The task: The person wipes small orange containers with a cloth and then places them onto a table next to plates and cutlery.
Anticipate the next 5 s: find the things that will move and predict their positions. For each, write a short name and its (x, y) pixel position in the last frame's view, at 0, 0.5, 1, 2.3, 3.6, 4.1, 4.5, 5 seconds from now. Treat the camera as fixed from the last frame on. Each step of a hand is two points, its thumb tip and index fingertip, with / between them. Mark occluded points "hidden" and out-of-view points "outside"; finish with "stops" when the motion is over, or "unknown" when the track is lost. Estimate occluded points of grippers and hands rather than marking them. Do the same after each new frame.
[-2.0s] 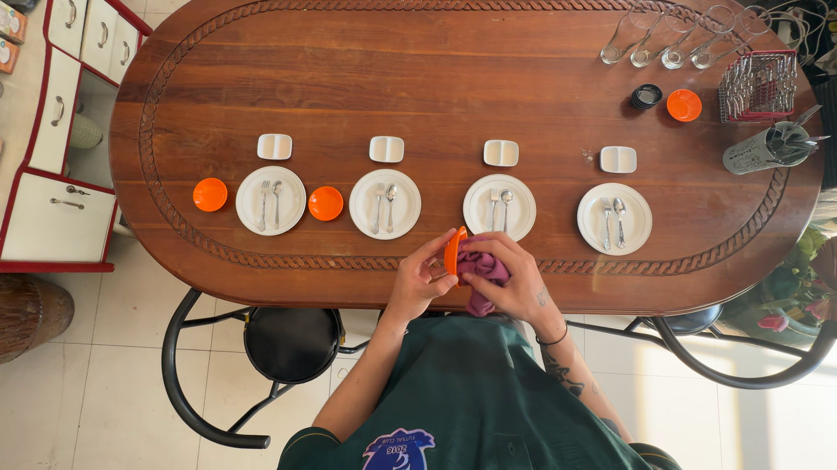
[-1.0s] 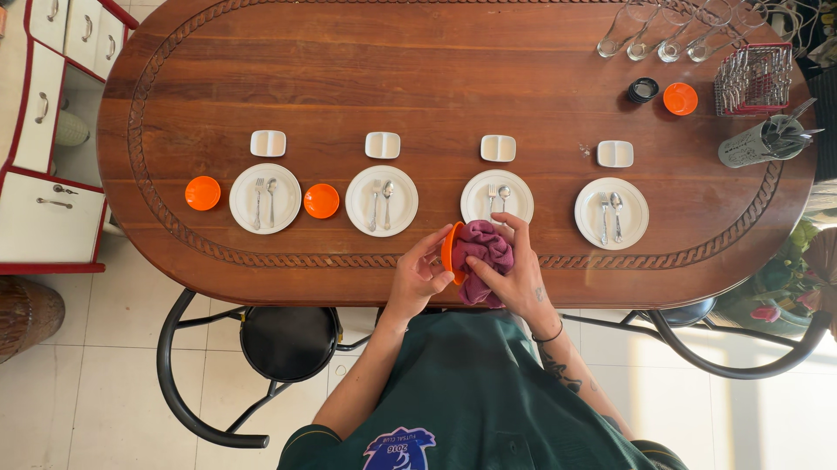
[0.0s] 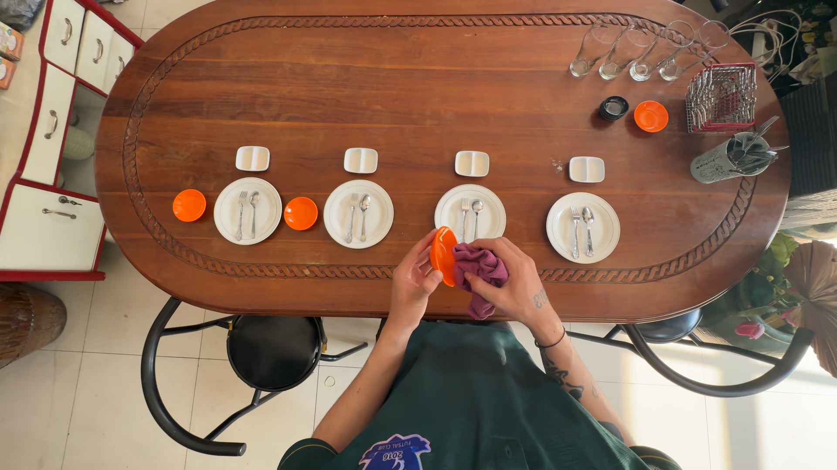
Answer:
small orange bowl: (443, 256) (446, 247) (440, 243) (454, 248) (470, 269) (468, 269) (462, 263) (456, 253)
purple cloth: (480, 274) (483, 288) (479, 283) (502, 260) (504, 249) (498, 249) (496, 240) (486, 253)
left hand: (441, 272)/(436, 231) (439, 264)/(433, 225) (429, 258)/(427, 221) (435, 257)/(448, 223) (461, 285)/(469, 243) (463, 285)/(467, 242) (463, 280)/(464, 238) (459, 275)/(458, 229)
right hand: (473, 278)/(473, 245) (479, 289)/(476, 257) (471, 291)/(470, 257) (492, 258)/(499, 228) (489, 254)/(498, 223) (486, 252)/(497, 222) (484, 248)/(492, 217) (476, 256)/(486, 227)

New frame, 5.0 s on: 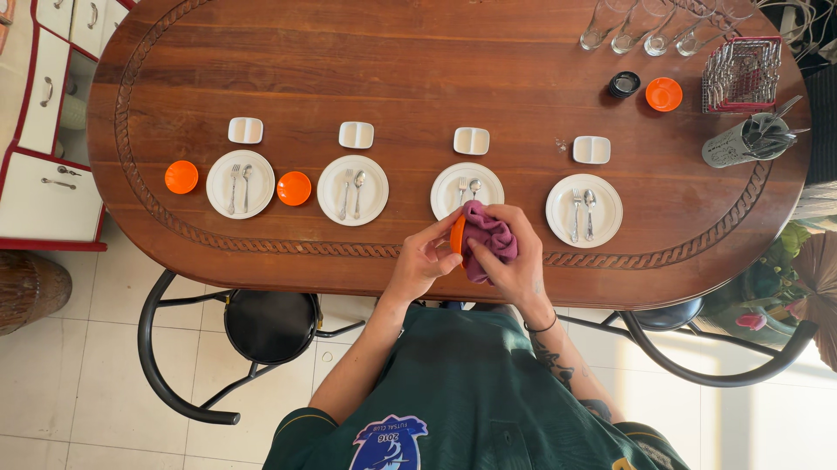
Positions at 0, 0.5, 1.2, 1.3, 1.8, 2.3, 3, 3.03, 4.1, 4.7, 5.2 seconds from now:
left hand: (459, 257)/(461, 210) (452, 256)/(451, 207) (456, 258)/(455, 210) (456, 259)/(455, 210) (451, 255)/(451, 205) (452, 257)/(450, 209) (452, 263)/(450, 213) (452, 262)/(450, 213) (441, 254)/(443, 207) (443, 258)/(447, 210) (450, 260)/(450, 212)
right hand: (478, 239)/(490, 209) (463, 250)/(469, 219) (466, 249)/(472, 217) (465, 243)/(479, 213) (468, 243)/(477, 218) (462, 252)/(479, 233) (463, 240)/(481, 225) (462, 244)/(480, 228) (455, 240)/(470, 218) (458, 254)/(464, 228) (461, 245)/(473, 221)

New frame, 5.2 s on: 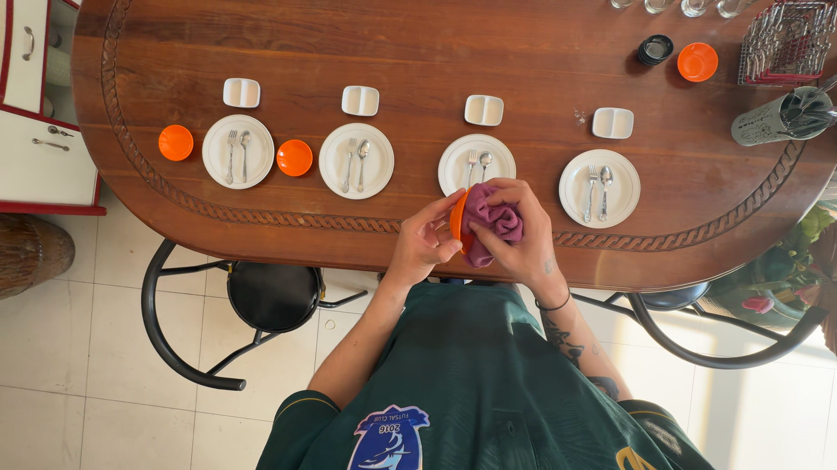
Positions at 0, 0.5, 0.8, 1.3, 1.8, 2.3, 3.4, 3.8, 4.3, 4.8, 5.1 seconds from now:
small orange bowl: (459, 219) (461, 223) (449, 207) (465, 215) (462, 189) (461, 203) (462, 219) (436, 194) (439, 212) (434, 220) (437, 226)
purple cloth: (492, 221) (495, 218) (508, 225) (501, 235) (492, 220) (496, 233) (496, 225) (472, 237) (491, 226) stops
left hand: (460, 243)/(461, 191) (460, 247)/(461, 194) (439, 230)/(432, 176) (436, 230)/(455, 186) (450, 200)/(442, 169) (458, 225)/(454, 172) (467, 254)/(463, 190) (426, 211)/(423, 162) (415, 230)/(436, 172) (399, 230)/(444, 184) (407, 241)/(449, 193)
right hand: (472, 231)/(487, 206) (477, 223)/(496, 198) (503, 210)/(510, 192) (488, 221)/(491, 197) (474, 217)/(499, 207) (478, 234)/(488, 209) (482, 230)/(475, 202) (462, 249)/(456, 224) (475, 224)/(485, 203) (476, 223)/(483, 199) (473, 222)/(479, 198)

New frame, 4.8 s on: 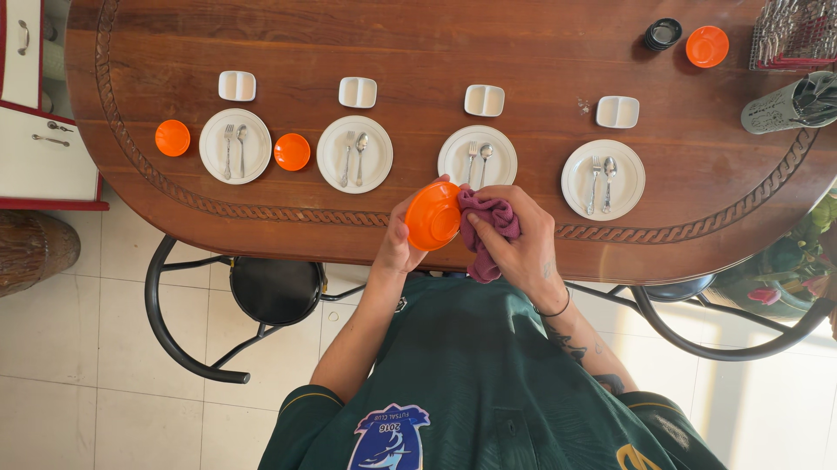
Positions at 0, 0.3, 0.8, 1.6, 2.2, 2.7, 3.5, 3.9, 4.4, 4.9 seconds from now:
small orange bowl: (434, 215) (437, 221) (444, 233) (454, 219) (454, 212) (444, 212) (445, 220) (442, 217) (443, 216) (446, 225)
left hand: (398, 226)/(445, 178) (406, 238)/(450, 187) (424, 250)/(459, 192) (451, 252)/(453, 179) (454, 240)/(447, 176) (432, 233)/(440, 172) (437, 250)/(442, 178) (433, 247)/(438, 176) (437, 248)/(438, 176) (439, 260)/(440, 183)
right hand: (476, 219)/(483, 195) (473, 218)/(479, 194) (476, 227)/(476, 204) (470, 238)/(472, 210) (468, 237)/(467, 213) (466, 230)/(470, 207) (496, 214)/(511, 172) (470, 246)/(478, 203) (472, 252)/(468, 224) (473, 233)/(482, 205)

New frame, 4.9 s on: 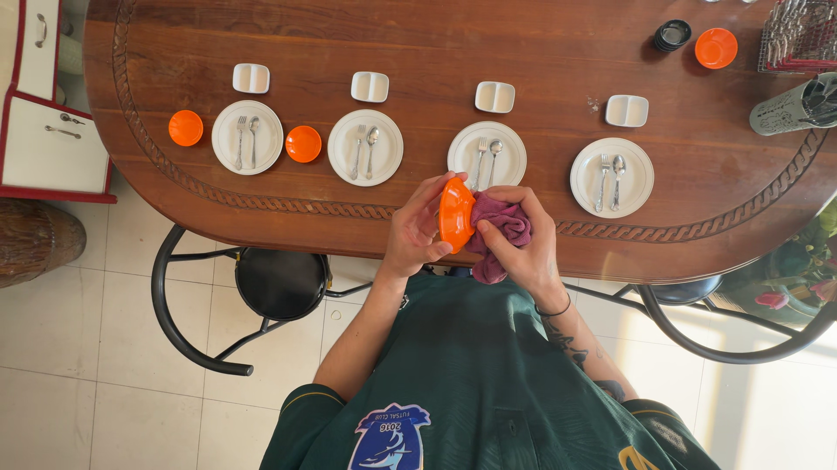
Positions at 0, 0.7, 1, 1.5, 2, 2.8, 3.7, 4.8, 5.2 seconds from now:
small orange bowl: (455, 214) (457, 217) (456, 215) (457, 217) (459, 213) (456, 224) (453, 229) (436, 215) (448, 226)
purple cloth: (501, 231) (501, 234) (498, 232) (499, 234) (492, 239) (487, 235) (492, 228) (492, 234) (483, 230)
left hand: (448, 248)/(449, 174) (448, 251)/(457, 179) (448, 248)/(454, 176) (445, 249)/(458, 180) (456, 247)/(459, 176) (457, 260)/(458, 188) (451, 267)/(454, 192) (401, 231)/(435, 169) (426, 240)/(463, 191)
right hand: (482, 224)/(491, 196) (478, 236)/(479, 220) (477, 236)/(478, 222) (473, 242)/(476, 228) (469, 246)/(470, 231) (461, 249)/(461, 232) (469, 219)/(468, 202) (467, 232)/(469, 214) (464, 222)/(467, 201)

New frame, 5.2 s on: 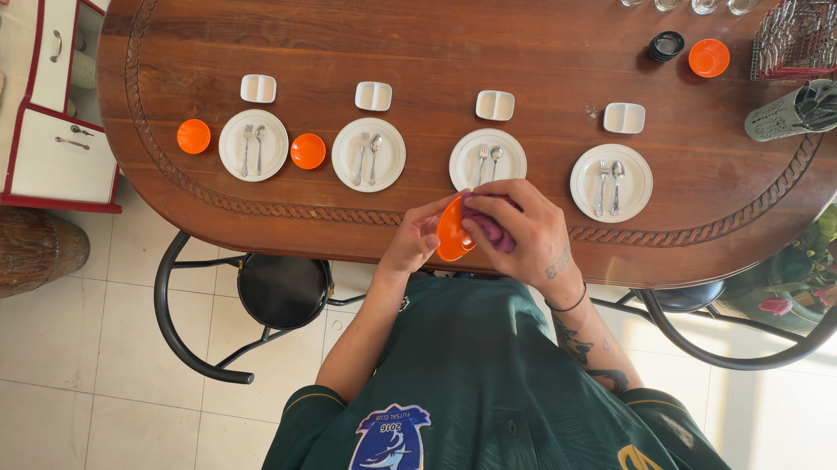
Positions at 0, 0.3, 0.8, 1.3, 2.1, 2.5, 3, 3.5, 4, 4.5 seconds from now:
small orange bowl: (452, 228) (446, 211) (454, 222) (447, 221) (429, 203) (434, 212) (445, 220) (446, 213) stops
left hand: (431, 241)/(467, 196) (428, 231)/(446, 177) (446, 247)/(455, 187) (445, 249)/(451, 189) (414, 221)/(414, 168) (401, 223)/(426, 168) (426, 237)/(450, 184) (431, 237)/(448, 177) (443, 235)/(446, 176) (439, 238)/(441, 178)
right hand: (469, 220)/(473, 199) (451, 250)/(450, 233) (464, 224)/(465, 208) (457, 233)/(459, 219) (449, 240)/(452, 224) (467, 224)/(469, 208) (463, 218)/(471, 196) (461, 231)/(465, 211) (460, 244)/(464, 227) (459, 238)/(464, 219)

